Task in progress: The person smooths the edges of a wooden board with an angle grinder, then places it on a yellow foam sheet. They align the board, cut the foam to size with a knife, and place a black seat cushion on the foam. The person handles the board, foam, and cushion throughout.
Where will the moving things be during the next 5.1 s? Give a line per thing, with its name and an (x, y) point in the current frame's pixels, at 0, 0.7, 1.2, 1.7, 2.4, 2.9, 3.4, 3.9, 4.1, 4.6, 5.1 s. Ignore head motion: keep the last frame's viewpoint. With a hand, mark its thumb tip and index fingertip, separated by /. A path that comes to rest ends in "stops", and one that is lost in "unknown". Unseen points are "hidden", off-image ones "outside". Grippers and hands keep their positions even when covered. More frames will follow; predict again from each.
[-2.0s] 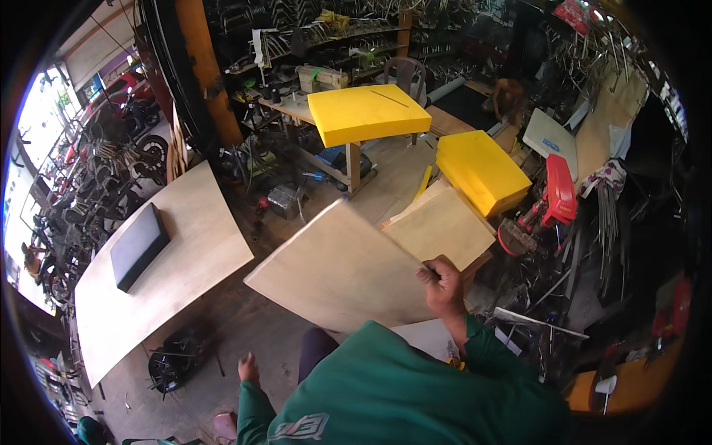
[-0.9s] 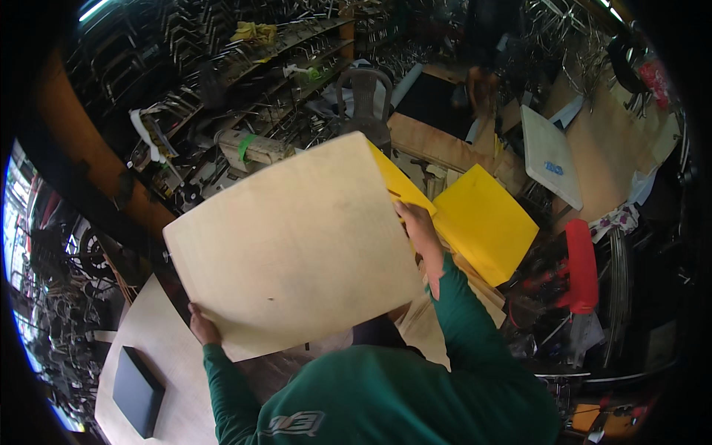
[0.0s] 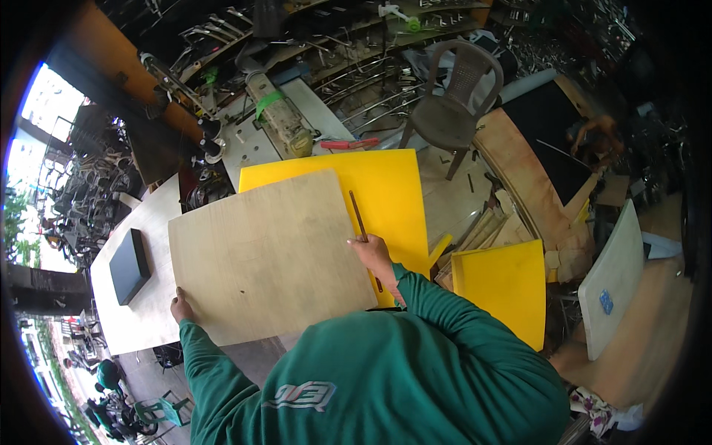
light plywood board: (270, 256) (329, 238) (325, 235) (328, 234) (336, 239) (336, 239) (332, 233) (336, 239) (323, 249) (307, 244) (307, 241)
yellow foam sheet: (378, 206) (378, 206) (378, 206) (378, 206) (378, 206) (378, 206) (378, 206) (324, 160) (309, 171) (294, 170) (291, 172)
thin hacksaw blade knife: (364, 236) (440, 227) (457, 219) (458, 238) (454, 228) (450, 222) (455, 233) (457, 227) (448, 231) (411, 237) (345, 199)
left hand: (176, 285)/(186, 297) (242, 254)/(243, 257) (249, 257)/(246, 252) (250, 255)/(245, 248) (244, 250)/(242, 246) (244, 252)/(240, 247) (249, 250)/(246, 244) (248, 255)/(263, 256) (237, 274)/(252, 272) (219, 262)/(216, 255) (223, 251)/(217, 257)
right hand: (350, 240)/(356, 245) (432, 231)/(437, 235) (441, 226)/(444, 237) (445, 229)/(444, 232) (436, 233)/(438, 236) (434, 235)/(437, 238) (442, 235)/(446, 234) (440, 236)/(440, 239) (428, 240)/(427, 242) (398, 236)/(401, 231) (349, 202)/(349, 188)

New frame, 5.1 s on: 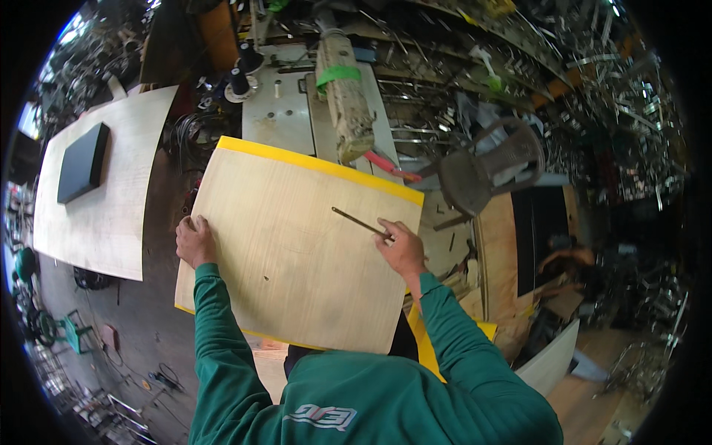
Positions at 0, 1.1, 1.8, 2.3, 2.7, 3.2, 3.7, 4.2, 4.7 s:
light plywood board: (300, 247) (290, 247) (298, 258) (294, 254) (293, 255) (293, 253) (294, 254) (296, 253) (285, 243)
thin hacksaw blade knife: (363, 224) (369, 173) (370, 167) hidden hidden hidden hidden hidden hidden
left hand: (199, 216)/(187, 218) (333, 360)/(329, 357) (342, 340)/(337, 337) (342, 338)/(337, 335) (330, 334)/(325, 335) (329, 334)/(324, 335) (339, 340)/(331, 340) (339, 337)/(329, 338) (319, 356)/(316, 353)
right hand: (376, 238)/(381, 221) (361, 193)/(364, 174) (363, 175)/(363, 177) (363, 173)/(363, 174) (364, 172)/(364, 172) (363, 176)/(363, 176) stops

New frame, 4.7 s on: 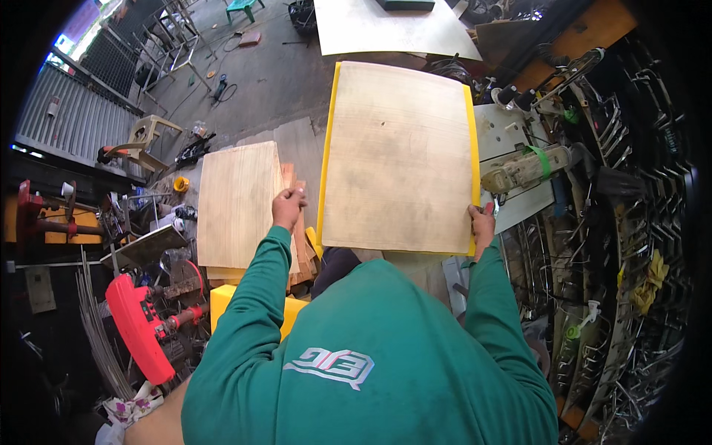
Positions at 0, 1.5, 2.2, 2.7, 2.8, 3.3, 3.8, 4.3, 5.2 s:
light plywood board: (398, 156) (401, 163) (401, 160) (400, 156) (401, 156) (400, 157) (399, 159) (402, 159) (404, 142)
left hand: (303, 189)/(303, 189) (318, 205)/(315, 201) (324, 206)/(320, 202) (327, 207)/(323, 202) (327, 207)/(322, 203) (327, 207)/(323, 203) (327, 206)/(323, 202) (326, 204)/(316, 187) (451, 175)/(453, 153)
right hand: (469, 206)/(469, 209) (463, 208)/(463, 210) (468, 209)/(467, 211) (470, 208)/(470, 210) (472, 206)/(470, 207) (471, 207)/(470, 210) (472, 206)/(471, 208) (469, 208)/(467, 209) (463, 117)/(465, 115)

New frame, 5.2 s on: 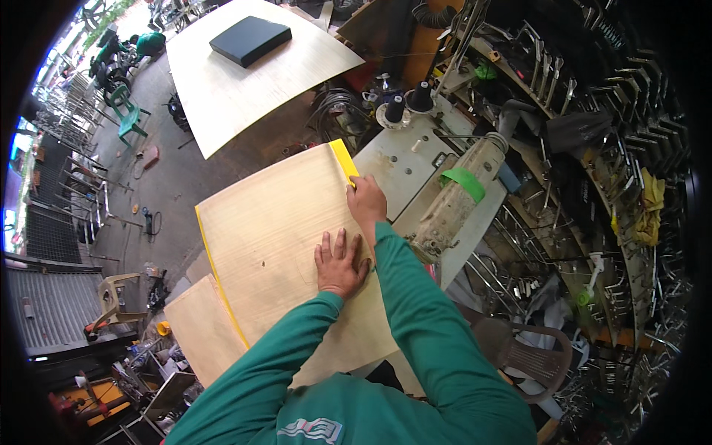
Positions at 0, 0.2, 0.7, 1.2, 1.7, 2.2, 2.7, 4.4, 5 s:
light plywood board: (298, 258) (298, 256) (298, 257) (300, 256) (300, 256) (303, 258) (312, 261) (304, 265) (284, 237)
yellow foam sheet: (346, 162) (346, 162) (346, 162) (346, 162) (346, 162) (346, 162) (346, 162) (370, 207) (385, 187)
thin hacksaw blade knife: (353, 184) (341, 165) (349, 188) (354, 203) (351, 198) hidden hidden (361, 223) (367, 236)
left hand: (366, 262)/(357, 235) (366, 261)/(357, 235) (363, 259)/(354, 232) (364, 258)/(353, 231) (361, 258)/(350, 232) (357, 255)/(348, 231) (358, 254)/(349, 229) (238, 277)/(235, 269) (180, 253)/(196, 242)
right hand: (349, 186)/(352, 178) (338, 166)/(341, 162) (348, 189)/(350, 186) (355, 206)/(356, 201) (354, 200)/(355, 200) (364, 230)/(364, 221) (393, 295)/(392, 281) (373, 245)/(392, 239) (360, 289)/(412, 273)

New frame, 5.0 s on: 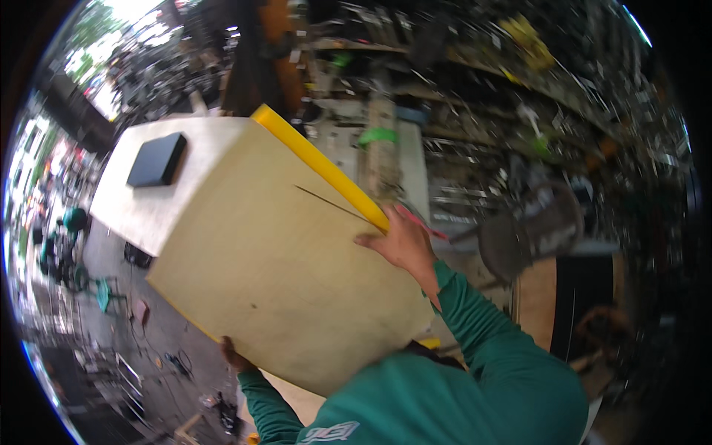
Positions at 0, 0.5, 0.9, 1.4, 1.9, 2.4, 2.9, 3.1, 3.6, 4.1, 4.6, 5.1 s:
light plywood board: (287, 258) (430, 233) (419, 339) (355, 316) (348, 288) (348, 290) (357, 296) stops
yellow foam sheet: (325, 169) (544, 268) (447, 420) (381, 388) (363, 366) (410, 367) stops
thin hacksaw blade knife: (337, 207) (515, 279) (449, 336) (377, 380) (361, 361) (331, 368) (386, 353) (414, 354) (391, 355) (390, 351) (395, 355) (382, 355)
left hand: (220, 339)/(227, 324) (324, 199)/(330, 188) (411, 272)/(427, 259) (373, 243)/(378, 246) (373, 222)/(376, 224) (361, 254)/(379, 230) (341, 328)/(369, 329) stops
right hand: (360, 241)/(386, 210) (491, 304)/(503, 301) (412, 417)/(415, 428) (348, 377)/(346, 388) (336, 350)/(335, 365) (331, 361)/(335, 372) (385, 352)/(389, 355) (413, 353)/(415, 355) (394, 354)/(395, 356) (389, 352)/(389, 354) (390, 353)/(393, 354) (379, 353)/(383, 355)

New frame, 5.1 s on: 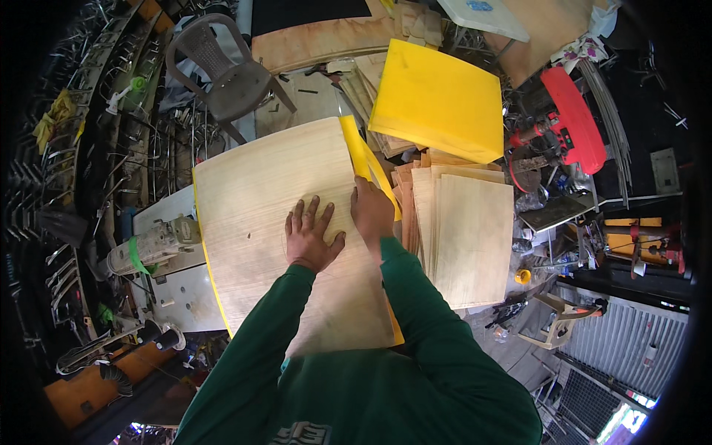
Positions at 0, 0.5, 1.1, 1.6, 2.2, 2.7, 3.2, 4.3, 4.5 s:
thin hacksaw blade knife: (357, 181) (356, 181) (349, 162) (355, 178) (366, 221) (366, 219) (362, 208) (366, 226) (366, 226)
right hand: (355, 186)/(358, 180) (356, 189)/(358, 184) (352, 175)/(353, 168) (356, 191)/(358, 185) (367, 229)/(369, 226) (369, 228)/(368, 218) (364, 214)/(365, 211) (368, 236)/(369, 227) (368, 236)/(370, 226)

